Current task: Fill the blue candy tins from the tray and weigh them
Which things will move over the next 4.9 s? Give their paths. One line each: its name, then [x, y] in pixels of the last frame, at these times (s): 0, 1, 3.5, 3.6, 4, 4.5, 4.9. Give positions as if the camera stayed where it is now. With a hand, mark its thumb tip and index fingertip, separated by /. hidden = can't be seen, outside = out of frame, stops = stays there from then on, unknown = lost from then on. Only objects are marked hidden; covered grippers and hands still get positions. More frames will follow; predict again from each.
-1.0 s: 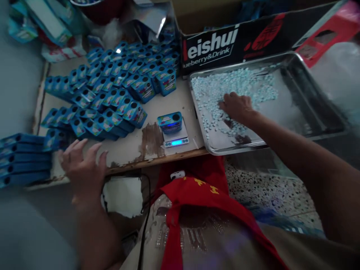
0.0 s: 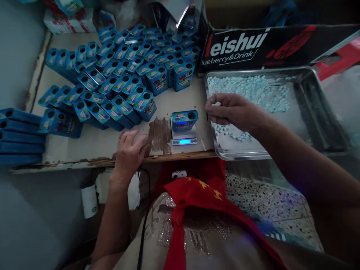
left hand: [146, 143]/[147, 138] [137, 142]/[137, 136] [130, 139]/[129, 138] stops
right hand: [200, 112]/[207, 112] [192, 115]/[187, 115] [206, 117]/[200, 121] [211, 137]/[210, 141] [211, 150]/[211, 159] [210, 147]/[209, 156] [234, 133]/[238, 128]

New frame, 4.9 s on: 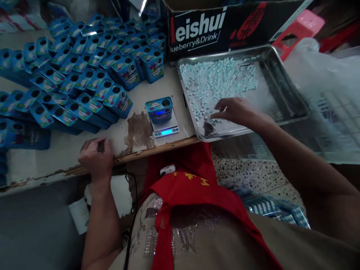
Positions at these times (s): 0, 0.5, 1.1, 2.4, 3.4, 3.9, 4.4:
blue candy tin: [160, 110] [160, 110] [160, 110] [160, 110] [160, 110] [172, 109] outside
left hand: [108, 140]/[107, 141] [108, 138]/[109, 142] [109, 141]/[110, 142] [110, 142]/[111, 143] [170, 116]/[156, 89] [174, 117]/[172, 105] outside
right hand: [212, 117]/[215, 112] [211, 115]/[208, 113] [197, 105]/[202, 101] [167, 97]/[164, 95] [192, 77]/[193, 79] [194, 94]/[190, 89] unknown

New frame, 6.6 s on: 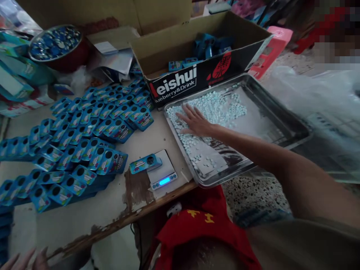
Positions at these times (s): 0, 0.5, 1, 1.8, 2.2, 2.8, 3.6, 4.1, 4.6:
blue candy tin: [146, 164] [146, 164] [146, 164] [146, 164] [173, 151] [193, 133] [153, 169] [157, 169] [157, 169]
handful of pale blue candies: hidden hidden hidden [170, 146] [191, 136] [213, 125] [214, 127] [212, 131] [214, 133]
right hand: [179, 134]/[177, 118] [184, 128]/[189, 131] unknown

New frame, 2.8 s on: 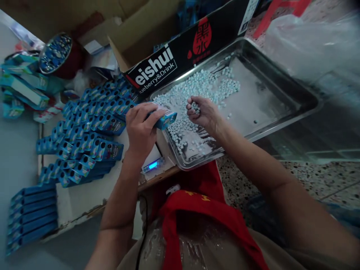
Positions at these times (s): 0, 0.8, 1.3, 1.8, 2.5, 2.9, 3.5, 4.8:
blue candy tin: [164, 119] [138, 155] [142, 155] [142, 155] [141, 154] [154, 144] [142, 151] [142, 159]
handful of pale blue candies: [195, 108] [198, 110] [194, 115] [196, 117] [191, 118] [190, 118] [191, 117] hidden
left hand: [157, 117]/[166, 112] [145, 158]/[135, 151] [131, 173]/[122, 166] [136, 170]/[118, 161] [150, 161]/[132, 151] [151, 144]/[154, 139] [148, 155]/[139, 147] [137, 171]/[118, 157]
right hand: [186, 97]/[191, 99] [193, 106]/[193, 102] [188, 108]/[187, 111] [194, 113]/[186, 115] [191, 114]/[184, 118] [187, 112]/[184, 114] [183, 112]/[185, 112] unknown

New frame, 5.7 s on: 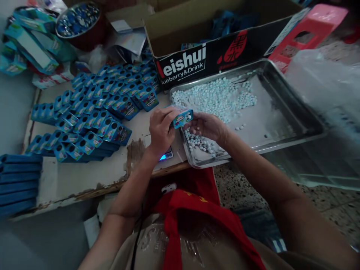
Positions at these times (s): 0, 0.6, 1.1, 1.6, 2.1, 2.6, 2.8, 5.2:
blue candy tin: [182, 119] [149, 134] [153, 142] [153, 142] [153, 142] [153, 142] [153, 142] hidden
left hand: [179, 121]/[179, 116] [156, 135]/[143, 128] [138, 151]/[123, 139] [116, 159]/[111, 154] [118, 158]/[111, 155] [142, 146]/[130, 138] [154, 145]/[139, 131] unknown
right hand: [188, 112]/[188, 119] [205, 111]/[205, 107] [204, 112]/[209, 107] [154, 131]/[162, 125] [151, 132]/[157, 126] [166, 117]/[171, 116] [169, 117]/[176, 117] [153, 136]/[156, 136]

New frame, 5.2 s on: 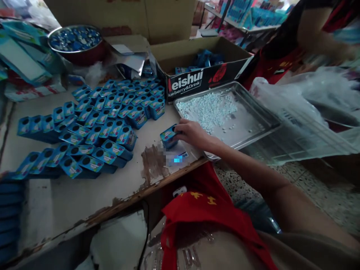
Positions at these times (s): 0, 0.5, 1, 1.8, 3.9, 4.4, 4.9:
blue candy tin: [170, 136] [175, 136] [175, 136] [175, 136] [181, 138] stops
right hand: [172, 137]/[174, 137] [208, 133]/[211, 122] [199, 134]/[197, 128] [206, 125]/[208, 124] [199, 116]/[199, 115] [193, 115]/[195, 115] [182, 127]/[181, 130]

